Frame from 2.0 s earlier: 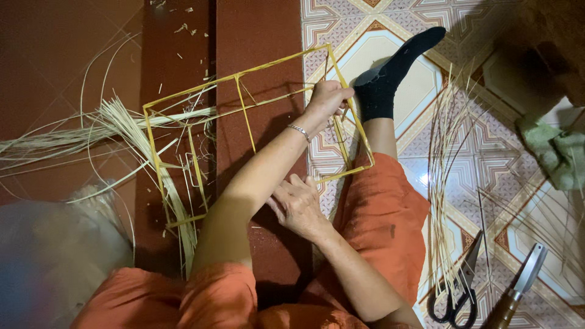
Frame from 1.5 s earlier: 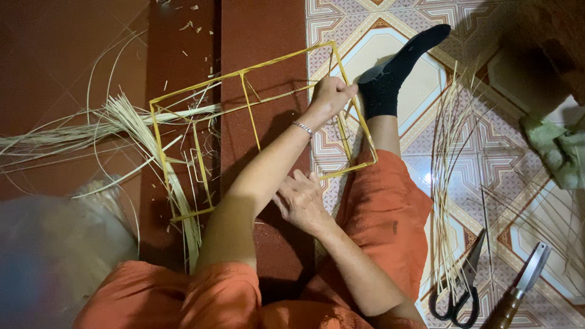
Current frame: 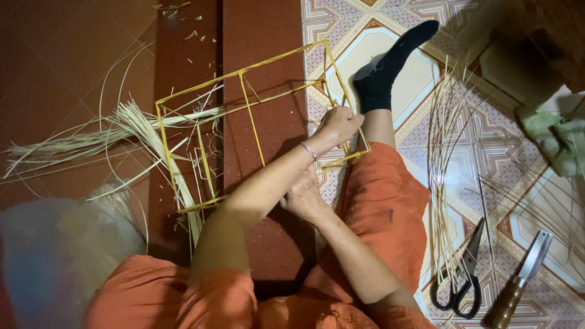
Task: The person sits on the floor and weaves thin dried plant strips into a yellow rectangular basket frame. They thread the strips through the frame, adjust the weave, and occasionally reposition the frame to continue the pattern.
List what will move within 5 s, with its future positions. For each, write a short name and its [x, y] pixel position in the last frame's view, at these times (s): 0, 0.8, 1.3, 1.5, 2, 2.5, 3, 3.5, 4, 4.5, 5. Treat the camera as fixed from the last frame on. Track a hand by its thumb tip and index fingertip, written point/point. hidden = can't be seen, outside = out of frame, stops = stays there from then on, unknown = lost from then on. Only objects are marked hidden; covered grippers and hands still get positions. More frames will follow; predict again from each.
yellow rectangular basket frame: [260, 127] [259, 127] [260, 126] [259, 126] [260, 126] [260, 127] [260, 124] [266, 119] [259, 116] [265, 107] [266, 42]
left hand: [362, 116]/[352, 126] [364, 131]/[363, 134] [362, 134]/[359, 123] [360, 136]/[361, 122] [361, 133]/[361, 123] [361, 141]/[358, 123] [376, 149]/[380, 137] [394, 149]/[389, 146] [380, 203]/[378, 200] [84, 137]/[84, 130] [108, 123]/[112, 116]
right hand: [281, 188]/[278, 178] [278, 187]/[280, 183] [281, 188]/[282, 183] [279, 188]/[282, 183] [278, 188]/[280, 180] [276, 187]/[281, 177] [272, 182]/[284, 182] [273, 174]/[287, 176] [267, 163]/[281, 164] [276, 131]/[281, 131] [349, 55]/[337, 66]

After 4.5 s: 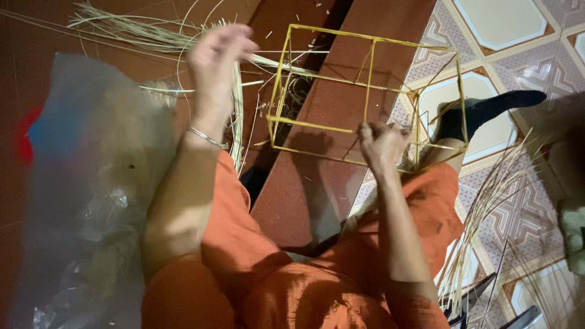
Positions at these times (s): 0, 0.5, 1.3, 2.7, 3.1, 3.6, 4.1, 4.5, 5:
yellow rectangular basket frame: [367, 99] [409, 47] [414, 111] [374, 119] [369, 121] [373, 119] [368, 123] stops
left hand: [248, 40]/[250, 34] [243, 39]/[247, 35] [331, 75]/[331, 85] outside/[362, 1] [250, 43]/[254, 4] outside outside/[361, 15] outside outside/[366, 0]
right hand: [365, 124]/[366, 126] [474, 95]/[460, 98] [438, 154]/[409, 153] [395, 151]/[381, 149] [393, 152]/[380, 151] [392, 152]/[385, 157] [388, 155]/[377, 153] stops

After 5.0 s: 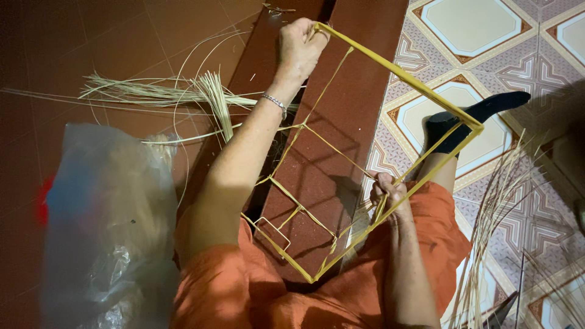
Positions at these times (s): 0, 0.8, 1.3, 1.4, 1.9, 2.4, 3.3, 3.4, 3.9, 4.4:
yellow rectangular basket frame: [351, 148] [348, 148] [346, 150] [345, 150] [349, 145] [355, 140] [349, 153] [349, 155] [351, 155] [371, 137]
left hand: [324, 31]/[324, 36] [315, 48]/[307, 38] [314, 36]/[311, 41] [313, 40]/[314, 44] [265, 101]/[269, 118] [274, 125]/[275, 133] [277, 131]/[274, 134] [282, 128]/[275, 126] [286, 128]/[282, 136] [277, 121]/[278, 116]
right hand: [381, 174]/[368, 174] [380, 172]/[370, 175] [378, 175]/[368, 176] [378, 175]/[368, 176] [380, 174]/[372, 177] [384, 176]/[375, 176] [387, 178]/[381, 187] [387, 178]/[376, 183] [391, 176]/[383, 184] [431, 160]/[408, 156]

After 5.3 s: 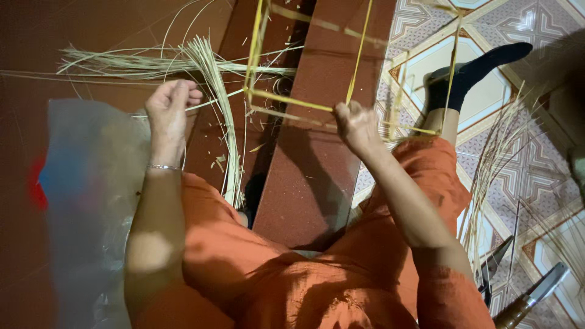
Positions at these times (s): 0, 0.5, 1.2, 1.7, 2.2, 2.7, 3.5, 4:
yellow rectangular basket frame: [352, 59] [334, 104] [337, 105] [339, 110] [334, 118] [336, 115] [334, 118] [330, 117]
left hand: [184, 83]/[193, 83] [285, 125]/[288, 124] [336, 137]/[332, 142] [334, 142]/[330, 143] [321, 150]/[320, 145] [312, 144]/[315, 145] [306, 146]/[302, 145] [274, 138]/[271, 139]
right hand: [337, 112]/[342, 113] [330, 159]/[329, 135] [357, 155]/[363, 153] [373, 158]/[388, 160] [395, 163]/[403, 154] [455, 235]/[473, 235] [496, 282]/[506, 283] outside

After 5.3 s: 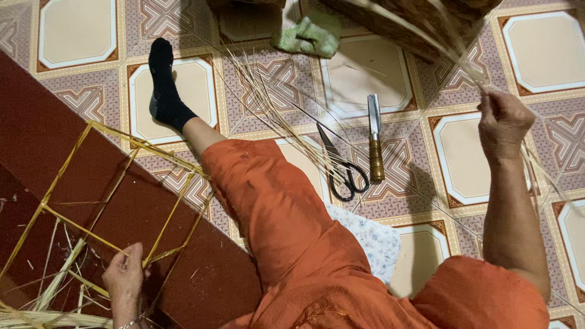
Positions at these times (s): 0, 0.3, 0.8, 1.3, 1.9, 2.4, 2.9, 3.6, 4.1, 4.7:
yellow rectangular basket frame: [105, 224] [83, 220] stops
small bunch of dried strips: [466, 69] [372, 60] [149, 142] [93, 234] [113, 206] [118, 211] [77, 217] [127, 212] [127, 207] [132, 199]
single thin dried strip: hidden hidden hidden hidden hidden hidden hidden [89, 220] [90, 225] [100, 224]
left hand: [139, 246]/[138, 247] [121, 247]/[105, 242] [158, 213]/[159, 199] [3, 266]/[18, 248] [56, 230]/[39, 221] [97, 232]/[103, 219] [77, 221]/[85, 209] [137, 220]/[142, 218] [130, 222]/[129, 220] [130, 223]/[132, 222]
right hand: [487, 99]/[484, 99] [394, 93]/[390, 90] [186, 160]/[183, 160] [161, 237]/[163, 239] [156, 241]/[143, 241] [181, 233]/[172, 229] [181, 231]/[174, 231] [179, 226]/[180, 227] [180, 217]/[180, 219] [183, 205]/[183, 206]

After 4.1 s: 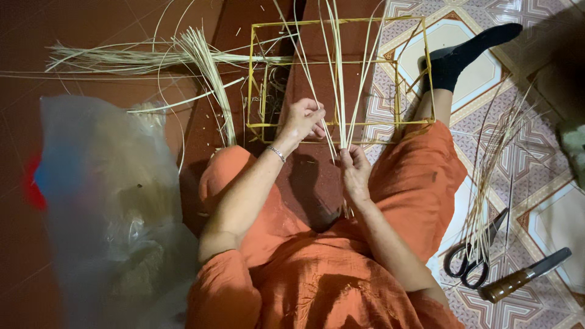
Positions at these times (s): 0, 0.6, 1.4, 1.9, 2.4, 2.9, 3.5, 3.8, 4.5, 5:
yellow rectangular basket frame: [338, 79] [338, 79] [338, 79] [338, 79] [338, 79] [338, 79] [338, 79] [336, 86] [307, 69] [310, 77]
small bunch of dried strips: [342, 105] [357, 108] [486, 151] [503, 139] [487, 142] [489, 148] [486, 133] stops
single thin dried strip: [309, 82] [313, 89] [311, 105] [310, 109] [311, 107] [311, 103] [340, 106] [408, 147] [417, 123] [349, 127]
left hand: [323, 111]/[322, 108] [322, 111]/[322, 112] [315, 121]/[314, 121] [312, 124]/[312, 124] [313, 126]/[312, 125] [312, 126]/[314, 123] [340, 124]/[341, 117] [337, 137]/[333, 129] [277, 90]/[273, 90] [284, 90]/[281, 87]
right hand: [343, 148]/[339, 148] [357, 147]/[355, 146] [471, 171]/[465, 173] [496, 158]/[500, 153] [493, 157]/[492, 149] [488, 168]/[501, 158] [361, 171]/[361, 164] [407, 168]/[404, 164] [414, 143]/[410, 144] [357, 164]/[353, 163]

